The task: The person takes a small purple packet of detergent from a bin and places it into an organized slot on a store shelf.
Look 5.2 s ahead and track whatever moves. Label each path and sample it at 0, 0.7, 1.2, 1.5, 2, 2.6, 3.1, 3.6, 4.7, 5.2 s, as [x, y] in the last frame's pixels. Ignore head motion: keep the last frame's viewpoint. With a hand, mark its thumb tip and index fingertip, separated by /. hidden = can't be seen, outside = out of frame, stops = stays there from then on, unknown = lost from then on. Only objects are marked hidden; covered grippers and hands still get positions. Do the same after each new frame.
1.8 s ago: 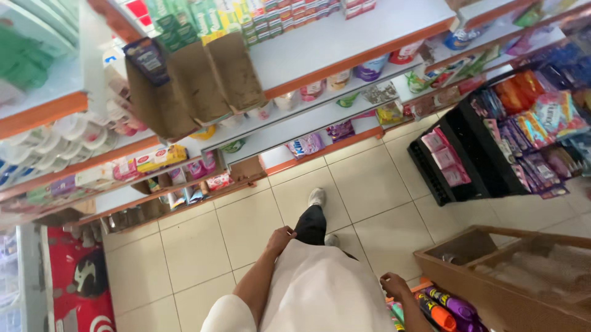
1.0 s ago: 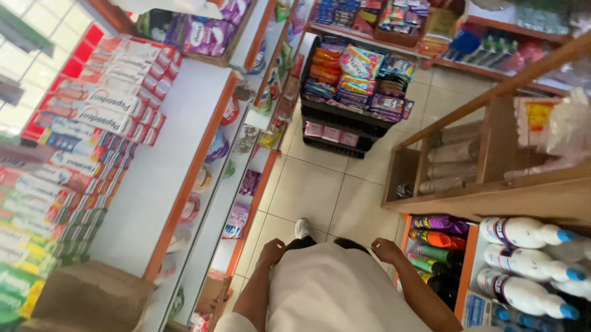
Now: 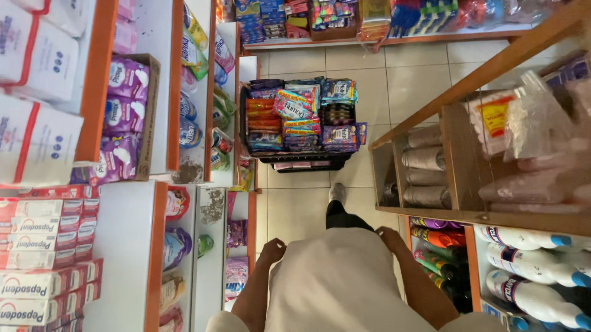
purple Molto sachet: [339, 136] [339, 136] [337, 132] [340, 126] [337, 90] [338, 75] [318, 93] [306, 130] [360, 114] [341, 107]
left hand: [286, 244]/[285, 242] [340, 148]/[341, 138] [341, 156]/[342, 145] [337, 143]/[338, 132] [336, 96]/[332, 84] [344, 98]/[335, 90] [319, 113]/[312, 103] [297, 153]/[296, 133] [339, 139]/[344, 119] [314, 134]/[316, 118]
right hand: [375, 234]/[376, 232] [350, 136]/[354, 137] [349, 136]/[354, 137] [352, 133]/[353, 130] [350, 66]/[352, 69] [337, 70]/[341, 73] [314, 89]/[318, 88] [315, 118]/[311, 127] [384, 106]/[377, 110] [359, 110]/[362, 93]

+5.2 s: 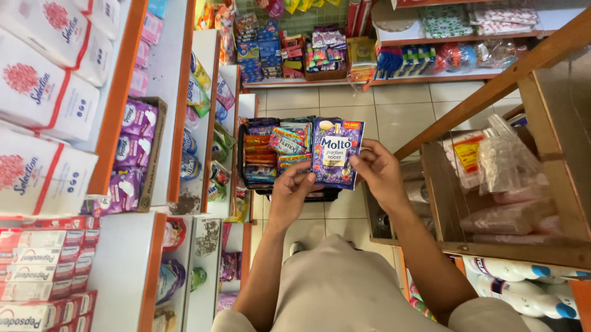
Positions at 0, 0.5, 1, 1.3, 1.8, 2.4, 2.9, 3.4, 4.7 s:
purple Molto sachet: [336, 152] [311, 155] [289, 163] [291, 165] [299, 175] [297, 171] [310, 168] [323, 167] outside
left hand: [312, 176]/[314, 162] [292, 178]/[293, 166] [269, 188]/[269, 178] [293, 212]/[291, 186] [296, 212]/[295, 191] [284, 190]/[286, 180] [298, 187]/[296, 172] [315, 188]/[308, 175] outside
right hand: [352, 157]/[354, 142] [325, 161]/[336, 156] [304, 170]/[308, 161] [312, 169]/[289, 168] [316, 179]/[291, 177] [308, 185]/[312, 170] [315, 167]/[316, 163] [317, 165]/[323, 166] outside

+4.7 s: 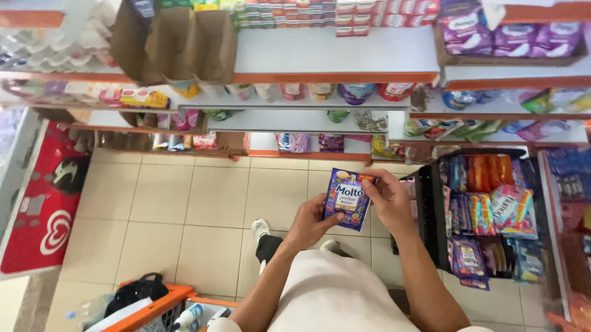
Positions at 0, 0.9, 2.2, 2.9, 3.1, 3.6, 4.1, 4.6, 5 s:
purple Molto sachet: [348, 198] [164, 214] [101, 134] [51, 26] outside outside [133, 3] [152, 8] [156, 7]
left hand: [347, 216]/[343, 201] [177, 228]/[175, 224] [111, 149]/[111, 146] [91, 64]/[78, 44] [88, 42]/[78, 26] [122, 23]/[128, 24] [157, 21]/[153, 19] [178, 24]/[169, 20] [181, 29]/[171, 23]
right hand: [361, 180]/[360, 173] [172, 192]/[172, 187] [101, 115]/[102, 109] [61, 12]/[54, 9] outside outside outside outside outside

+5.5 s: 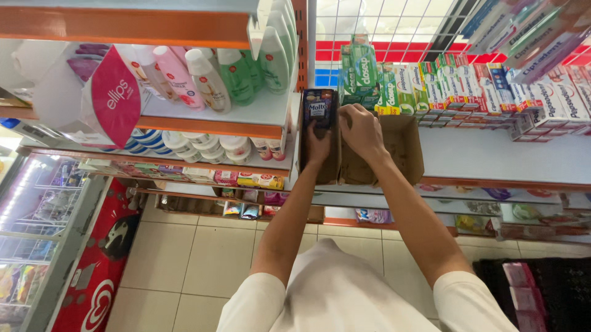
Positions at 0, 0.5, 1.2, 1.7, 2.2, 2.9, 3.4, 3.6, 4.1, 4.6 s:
left hand: [330, 131]/[315, 121] [334, 152]/[333, 147] [336, 154]/[336, 148] [329, 174]/[326, 163] [282, 291]/[275, 295] [303, 268]/[301, 266] [329, 285]/[325, 279] [368, 282]/[363, 276] [440, 313]/[439, 311] [493, 309]/[486, 303]
right hand: [341, 117]/[338, 113] [342, 161]/[339, 158] [341, 165]/[336, 160] [346, 184]/[346, 178] [362, 302]/[365, 307] [346, 309]/[347, 308] outside outside outside outside

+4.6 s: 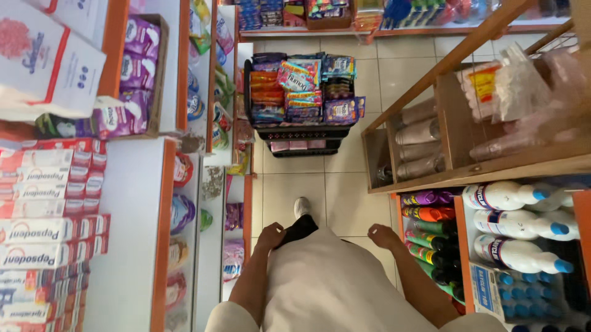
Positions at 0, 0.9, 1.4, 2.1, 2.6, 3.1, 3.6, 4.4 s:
purple Molto sachet: [340, 111] [340, 111] [340, 111] [335, 72] [339, 52] [324, 66] [300, 84] [298, 74]
left hand: [285, 230]/[282, 228] [305, 169]/[301, 169] [363, 103]/[348, 99] [328, 65]/[313, 58] [336, 59]/[328, 53] [318, 68]/[312, 60] [288, 78]/[286, 69] [280, 67]/[279, 58]
right hand: [367, 233]/[368, 231] [364, 145]/[364, 146] [354, 107]/[358, 103] [347, 54]/[347, 50] [342, 43]/[343, 41] [321, 60]/[322, 61] [305, 93]/[307, 90] [303, 88]/[309, 78]

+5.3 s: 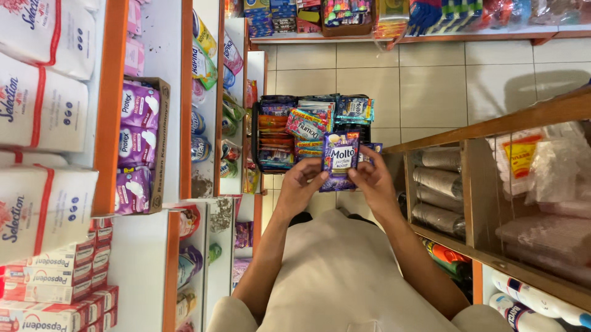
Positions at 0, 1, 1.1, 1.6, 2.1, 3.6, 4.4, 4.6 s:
purple Molto sachet: [340, 160] [350, 182] [341, 188] [292, 255] outside outside outside outside
left hand: [329, 174]/[326, 159] [343, 204]/[340, 186] [339, 212]/[331, 194] [292, 263]/[289, 261] outside outside outside outside
right hand: [351, 172]/[359, 149] [358, 187]/[360, 168] [348, 195]/[352, 172] [302, 253]/[299, 245] outside outside outside outside

